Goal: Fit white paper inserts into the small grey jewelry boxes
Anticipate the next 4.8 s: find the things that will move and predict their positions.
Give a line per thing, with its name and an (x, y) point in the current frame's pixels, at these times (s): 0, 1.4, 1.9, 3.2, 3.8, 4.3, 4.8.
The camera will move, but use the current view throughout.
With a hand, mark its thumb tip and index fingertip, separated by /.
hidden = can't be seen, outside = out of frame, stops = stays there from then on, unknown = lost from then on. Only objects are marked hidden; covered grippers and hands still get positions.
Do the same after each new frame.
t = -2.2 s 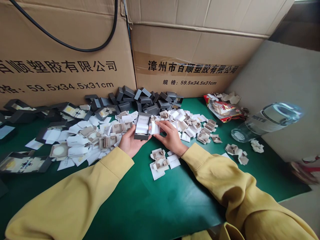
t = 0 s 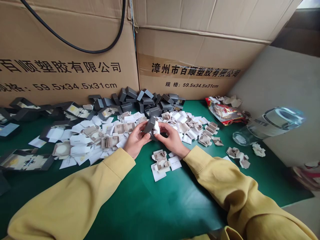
white paper insert: (157, 127) (150, 126) (151, 128) (150, 127) (151, 130) stops
left hand: (151, 134)/(148, 122) (147, 130)/(146, 122) (146, 130)/(149, 124) (145, 130)/(147, 123) (149, 132)/(151, 127) (150, 133)/(150, 127) (151, 134)/(150, 128)
right hand: (156, 135)/(156, 126) (153, 142)/(150, 134) (153, 145)/(150, 135) (152, 146)/(150, 135) (154, 147)/(152, 138) (154, 149)/(152, 139) (154, 150)/(152, 141)

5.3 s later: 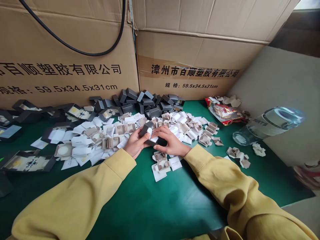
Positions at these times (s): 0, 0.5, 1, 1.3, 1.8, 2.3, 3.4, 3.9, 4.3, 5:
grey hinged jewelry box: (149, 133) (149, 132) (150, 131) (151, 130) (153, 129) (154, 129) (153, 130) (152, 130) (149, 129) (155, 135)
left hand: (150, 133)/(149, 128) (152, 135)/(149, 128) (153, 138)/(150, 127) (152, 135)/(151, 126) (151, 134)/(154, 126) (151, 134)/(155, 127) (152, 134)/(156, 130) (152, 135)/(155, 130) (148, 132)/(150, 131) (149, 133)/(155, 127)
right hand: (154, 148)/(152, 138) (152, 139)/(153, 132) (154, 140)/(153, 132) (155, 138)/(155, 132) (154, 140)/(152, 136) (152, 140)/(151, 138) (152, 139)/(151, 142) (152, 139)/(152, 142) (150, 145)/(146, 140) (157, 135)/(159, 140)

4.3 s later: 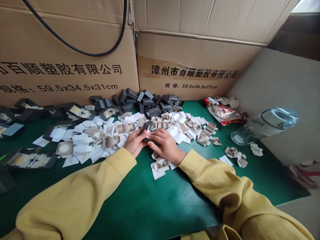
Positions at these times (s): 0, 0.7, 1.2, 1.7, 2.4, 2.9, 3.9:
grey hinged jewelry box: (149, 128) (154, 134) (156, 130) (154, 130) (153, 131) (158, 138) (154, 137)
left hand: (148, 131)/(150, 130) (149, 132)/(154, 127) (153, 133)/(153, 136) (152, 133)/(152, 134) (155, 134)/(152, 134) (154, 133)/(152, 140) (152, 134)/(143, 114)
right hand: (149, 144)/(145, 139) (157, 134)/(159, 139) (159, 129)/(159, 135) (156, 133)/(154, 133) (155, 134)/(156, 135) (159, 131)/(162, 135) (162, 128)/(160, 128)

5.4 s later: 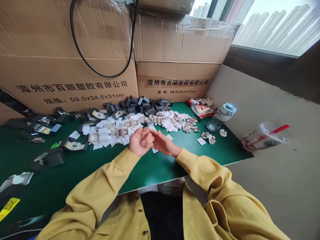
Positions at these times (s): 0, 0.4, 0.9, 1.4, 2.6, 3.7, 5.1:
grey hinged jewelry box: hidden (152, 126) (152, 126) (152, 126) (152, 126) (152, 126) (146, 129)
left hand: (145, 127)/(146, 136) (149, 131)/(151, 141) (135, 129)/(140, 132) (130, 129)/(137, 133) (151, 132)/(153, 130) (148, 133)/(151, 129) (146, 125)/(145, 124)
right hand: (156, 131)/(147, 134) (150, 132)/(144, 132) (149, 137)/(148, 138) (139, 142)/(146, 145) (151, 128)/(150, 132) (156, 129)/(154, 124) (150, 129)/(148, 127)

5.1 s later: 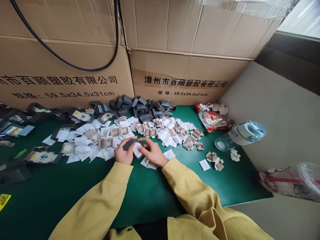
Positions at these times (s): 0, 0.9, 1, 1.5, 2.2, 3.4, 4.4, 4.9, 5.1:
grey hinged jewelry box: (133, 147) (143, 142) (144, 141) (145, 139) (148, 143) (102, 106) stops
grey hinged jewelry box: (82, 116) (82, 116) (82, 116) (82, 116) (82, 116) hidden (88, 130) (114, 144) (114, 144)
left hand: (134, 141)/(135, 137) (143, 144)/(142, 144) (143, 143)/(143, 142) (142, 146)/(139, 132) (140, 149)/(143, 138) (102, 108)/(96, 99) (85, 119)/(95, 119) (116, 137)/(119, 136) (110, 136)/(119, 135)
right hand: (139, 147)/(138, 141) (146, 140)/(146, 143) (147, 139)/(147, 141) (147, 141)/(149, 139) (146, 142)/(149, 140) (152, 141)/(148, 147) (146, 142)/(149, 150) (139, 145)/(141, 149) (127, 151)/(129, 149)

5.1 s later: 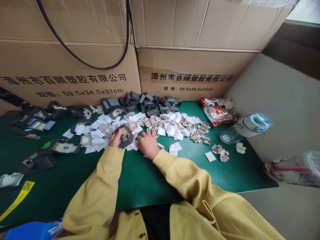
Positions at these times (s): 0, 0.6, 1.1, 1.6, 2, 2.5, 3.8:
grey hinged jewelry box: (125, 136) (153, 131) (152, 132) (156, 132) (157, 133) (157, 132) (157, 130)
white paper insert: hidden (161, 128) (160, 130) (157, 135) (158, 136) (155, 135) hidden
left hand: (122, 128)/(129, 128) (148, 127)/(152, 123) (148, 128)/(150, 126) (150, 129)/(152, 128) (152, 130)/(153, 129) (152, 130)/(153, 128) (155, 132)/(157, 129)
right hand: (137, 142)/(139, 141) (165, 127)/(163, 126) (165, 130)/(164, 129) (160, 136)/(157, 135) (162, 138)/(156, 136) (160, 135)/(156, 132) (157, 137)/(158, 135)

